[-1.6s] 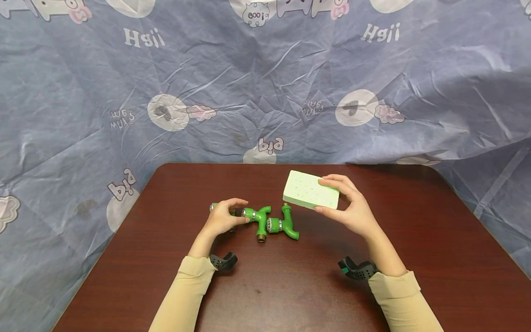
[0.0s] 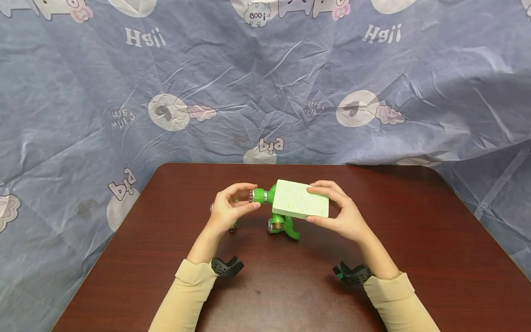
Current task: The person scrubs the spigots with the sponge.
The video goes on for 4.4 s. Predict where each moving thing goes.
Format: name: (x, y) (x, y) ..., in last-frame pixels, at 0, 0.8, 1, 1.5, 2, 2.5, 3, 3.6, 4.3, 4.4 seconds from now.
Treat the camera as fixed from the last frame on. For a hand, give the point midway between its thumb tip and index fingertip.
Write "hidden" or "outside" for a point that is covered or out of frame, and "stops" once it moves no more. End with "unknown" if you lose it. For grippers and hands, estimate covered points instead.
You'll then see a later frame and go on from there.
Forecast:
pale green sponge: (300, 199) (298, 199) (303, 192) (304, 197) (288, 217) (286, 217) (297, 211) (308, 200) (298, 198) (298, 197)
green plastic spigot: (270, 196) (268, 198) (280, 204) (268, 191) (262, 188) (263, 190) (264, 197) (270, 202) (273, 227) (273, 227)
left hand: (263, 197) (268, 197) (271, 199) (259, 188) (260, 188) (266, 191) (265, 190) (275, 199) (284, 209) (284, 208)
right hand: (314, 205) (314, 205) (318, 200) (318, 204) (301, 221) (298, 223) (310, 215) (322, 206) (315, 204) (315, 204)

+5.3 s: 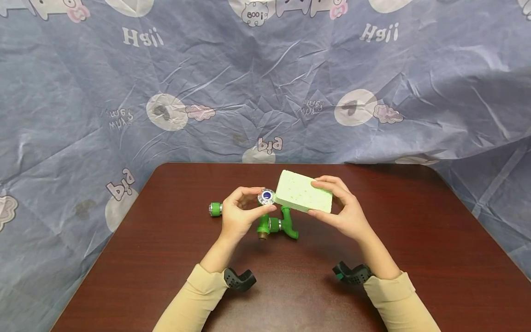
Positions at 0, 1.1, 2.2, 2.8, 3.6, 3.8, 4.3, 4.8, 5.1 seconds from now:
pale green sponge: (304, 192) (305, 192) (291, 210) (295, 202) (296, 191) (295, 193) (298, 192) (291, 198) (292, 199)
green plastic spigot: (266, 205) (263, 208) (253, 202) (262, 200) (267, 197) (263, 193) (268, 201) (261, 196) (261, 197)
left hand: (273, 200) (272, 198) (269, 204) (267, 202) (269, 196) (267, 195) (271, 201) (261, 193) (260, 191)
right hand: (318, 200) (319, 199) (303, 215) (308, 208) (308, 199) (308, 201) (308, 199) (303, 205) (305, 205)

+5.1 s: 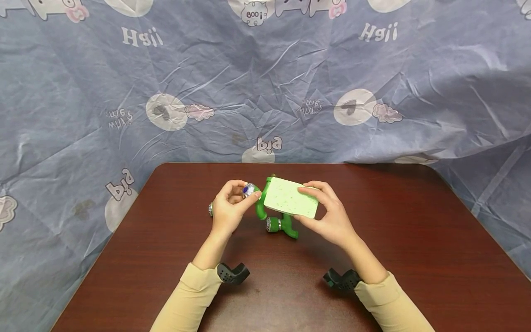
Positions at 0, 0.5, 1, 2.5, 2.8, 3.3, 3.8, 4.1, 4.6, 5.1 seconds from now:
pale green sponge: (291, 198) (299, 190) (300, 187) (296, 198) (299, 197) (293, 203) (304, 193) (307, 193) (312, 187) (308, 189)
green plastic spigot: (261, 196) (270, 197) (274, 198) (266, 191) (265, 193) (259, 192) (266, 190) (268, 191) (270, 190) (272, 196)
left hand: (259, 190) (266, 195) (266, 200) (263, 198) (260, 195) (258, 194) (255, 188) (256, 190) (257, 193) (268, 205)
right hand: (304, 204) (311, 197) (312, 195) (310, 205) (312, 205) (306, 209) (320, 201) (322, 199) (327, 193) (322, 195)

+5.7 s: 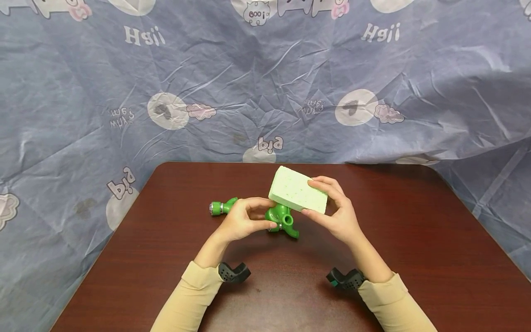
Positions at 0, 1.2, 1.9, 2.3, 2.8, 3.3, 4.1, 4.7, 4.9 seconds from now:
pale green sponge: (298, 191) (307, 191) (311, 190) (313, 188) (315, 187) stops
green plastic spigot: (280, 215) (236, 182) (195, 184) (193, 193) (192, 197) stops
left hand: (283, 217) (237, 189) (197, 191) (193, 198) (193, 200) (206, 175) (276, 209) (282, 223) (282, 223)
right hand: (314, 198) (322, 198) (326, 196) (328, 194) (330, 193) (332, 191) stops

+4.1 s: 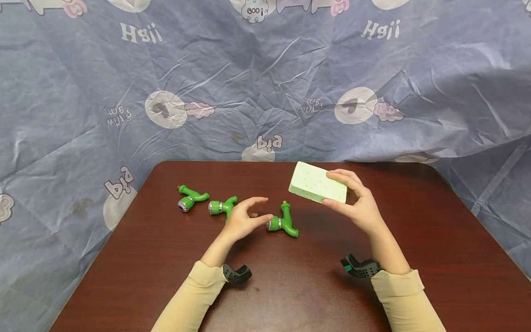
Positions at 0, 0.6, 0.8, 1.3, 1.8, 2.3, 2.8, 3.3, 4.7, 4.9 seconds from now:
pale green sponge: (318, 184) (318, 184) (318, 184) (318, 184) (312, 187) (302, 197) (309, 200) (296, 196) (307, 188) (311, 189)
green plastic spigot: (284, 222) (284, 222) (283, 221) (280, 205) (279, 198) (272, 201) (276, 197) (267, 202) (283, 203) (279, 197)
left hand: (276, 208) (282, 222) (281, 222) (274, 207) (273, 201) (273, 201) (268, 199) (274, 202) (273, 201) (269, 199)
right hand: (333, 189) (333, 189) (333, 189) (333, 189) (327, 193) (316, 202) (322, 205) (311, 201) (323, 194) (325, 196)

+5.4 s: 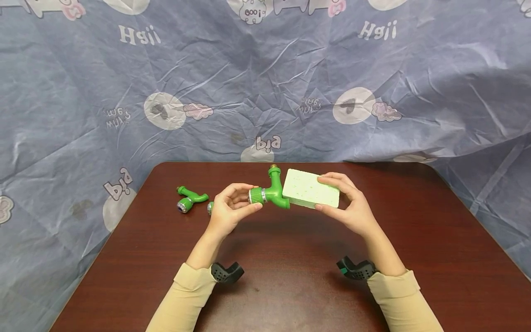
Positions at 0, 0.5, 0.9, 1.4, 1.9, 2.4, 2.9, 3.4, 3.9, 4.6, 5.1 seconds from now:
pale green sponge: (311, 190) (306, 193) (305, 190) (301, 186) (296, 192) (300, 190) (301, 191) (298, 192) (309, 184) (302, 192) (299, 192)
green plastic spigot: (273, 193) (270, 200) (270, 200) (280, 211) (277, 213) (265, 193) (263, 191) (265, 191) (269, 191) (271, 197) (266, 200)
left hand: (263, 197) (272, 207) (275, 209) (283, 216) (281, 213) (271, 203) (269, 202) (273, 201) (271, 200) (265, 198) (264, 196)
right hand: (325, 194) (320, 198) (320, 196) (316, 194) (313, 198) (316, 197) (316, 198) (315, 198) (324, 191) (317, 198) (314, 198)

